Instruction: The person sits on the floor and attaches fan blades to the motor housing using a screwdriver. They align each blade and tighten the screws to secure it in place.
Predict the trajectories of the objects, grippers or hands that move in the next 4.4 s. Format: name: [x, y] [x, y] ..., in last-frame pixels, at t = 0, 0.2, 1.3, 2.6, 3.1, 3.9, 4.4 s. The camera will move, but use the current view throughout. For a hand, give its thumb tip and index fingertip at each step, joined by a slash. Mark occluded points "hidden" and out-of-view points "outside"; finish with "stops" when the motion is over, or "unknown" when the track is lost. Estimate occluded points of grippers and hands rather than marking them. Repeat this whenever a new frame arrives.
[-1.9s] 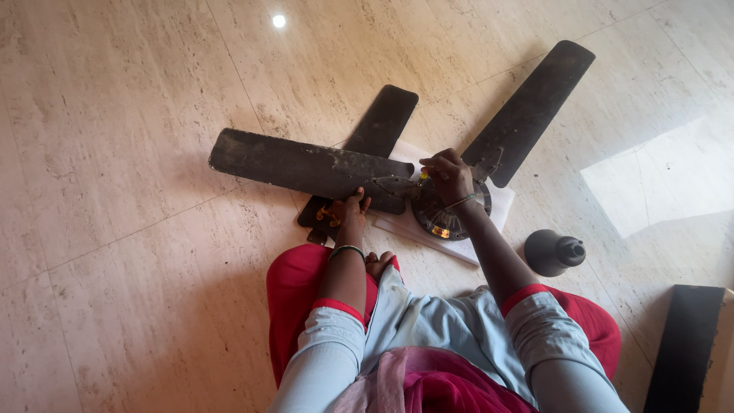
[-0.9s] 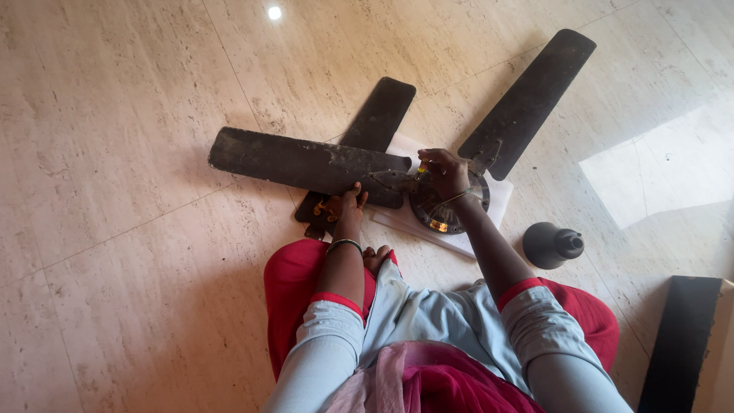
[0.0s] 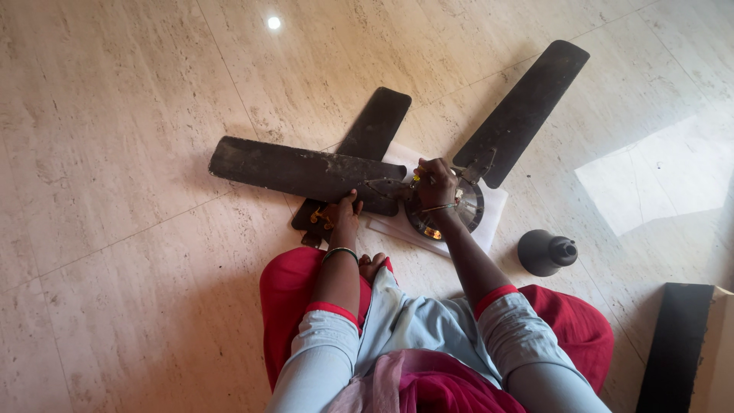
yellow-handled screwdriver: [416, 178] [416, 176] hidden hidden hidden [493, 267] hidden
left hand: [356, 191]/[341, 191] [355, 189]/[345, 187] [354, 169]/[356, 165] [357, 175]/[352, 174] [359, 182]/[343, 185] [381, 227]/[379, 219] [399, 276]/[396, 261]
right hand: [420, 169]/[422, 167] [421, 170]/[425, 165] [376, 217]/[383, 195] [395, 217]/[397, 213] [398, 220]/[401, 215] [483, 234]/[481, 234] [470, 242]/[473, 240]

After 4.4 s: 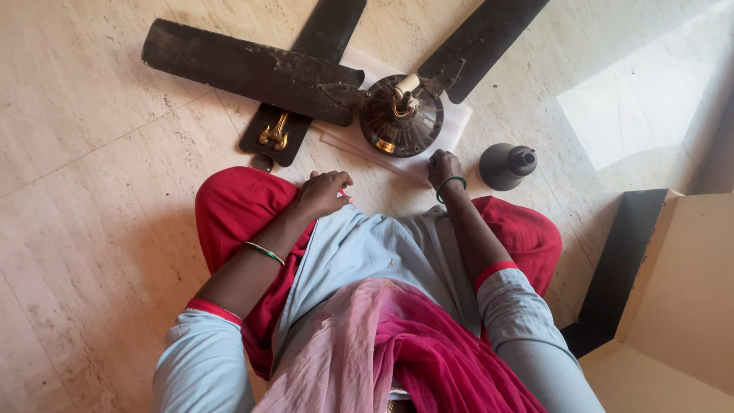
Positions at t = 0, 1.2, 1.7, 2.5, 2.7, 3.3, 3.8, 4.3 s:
yellow-handled screwdriver: hidden hidden hidden [484, 198] [484, 195] [466, 200] [452, 204] hidden
left hand: [350, 199]/[348, 184] [373, 176]/[374, 173] [375, 178]/[382, 176] [381, 198]/[382, 193] [386, 196]/[387, 189] [381, 217]/[379, 212] [374, 192]/[375, 190] [376, 223]/[375, 221]
right hand: [430, 163]/[433, 160] [381, 192]/[381, 183] [378, 189]/[376, 178] [487, 187]/[505, 170] [494, 171]/[503, 162] [412, 221]/[406, 217] [420, 198]/[424, 194] [415, 217]/[422, 213]

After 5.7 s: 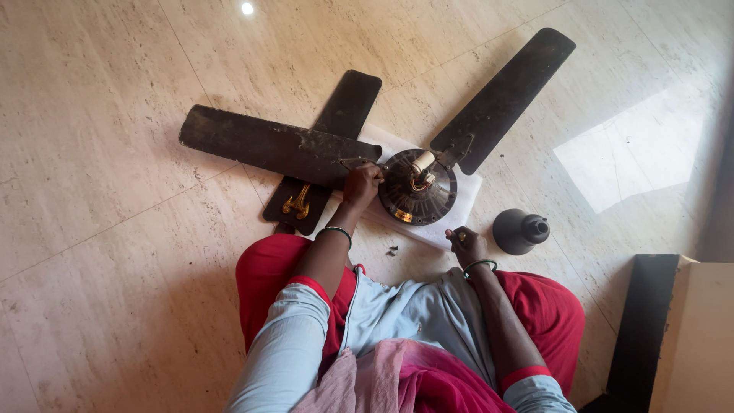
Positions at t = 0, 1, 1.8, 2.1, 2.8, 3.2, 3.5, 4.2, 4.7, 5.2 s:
yellow-handled screwdriver: hidden [452, 206] [405, 151] [395, 163] [391, 166] [387, 166] [386, 165] [386, 162] [386, 168] [388, 172]
left hand: [381, 178]/[380, 177] [384, 182]/[381, 181] [386, 182]/[382, 164] [384, 182]/[383, 165] [384, 184]/[385, 166] [385, 180]/[386, 164] [384, 179]/[386, 164] [389, 170]/[383, 158] [394, 174]/[388, 157] [396, 173]/[397, 159]
right hand: [446, 231]/[450, 238] [444, 213]/[452, 200] [414, 149]/[407, 133] [406, 161]/[396, 150] [399, 164]/[387, 154] [391, 160]/[386, 148] [390, 162]/[385, 152] [385, 163]/[385, 155] [390, 162]/[389, 157] [391, 166]/[387, 159]

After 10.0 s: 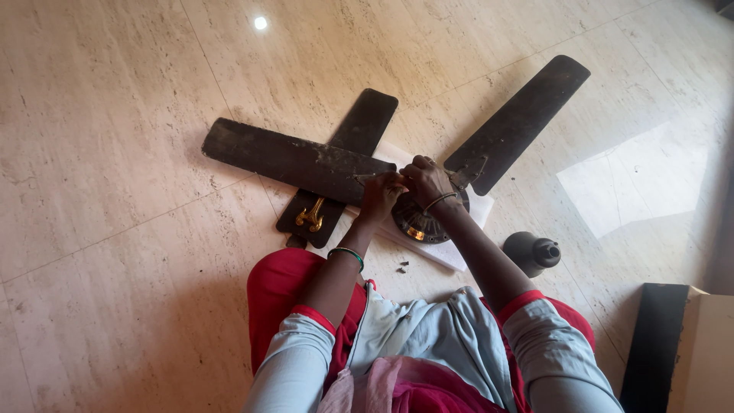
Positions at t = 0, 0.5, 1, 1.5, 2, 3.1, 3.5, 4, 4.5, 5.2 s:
yellow-handled screwdriver: [399, 181] [403, 179] [400, 179] [401, 185] [397, 186] [399, 180] [398, 182] [399, 183] [401, 180] [509, 242]
left hand: [407, 186]/[404, 179] [407, 186]/[405, 178] [405, 186]/[404, 178] [406, 188]/[392, 153] [399, 198]/[395, 163] [398, 187]/[399, 177] [399, 187]/[400, 178] [399, 184]/[400, 180] [402, 187]/[400, 176] [413, 215]/[409, 210]
right hand: [404, 181]/[404, 174] [407, 183]/[402, 174] [408, 187]/[399, 173] [408, 187]/[401, 175] [403, 184]/[402, 174] [399, 182]/[397, 172] [398, 182]/[399, 174] [403, 180]/[402, 172] [403, 179]/[401, 172] [502, 230]/[503, 227]

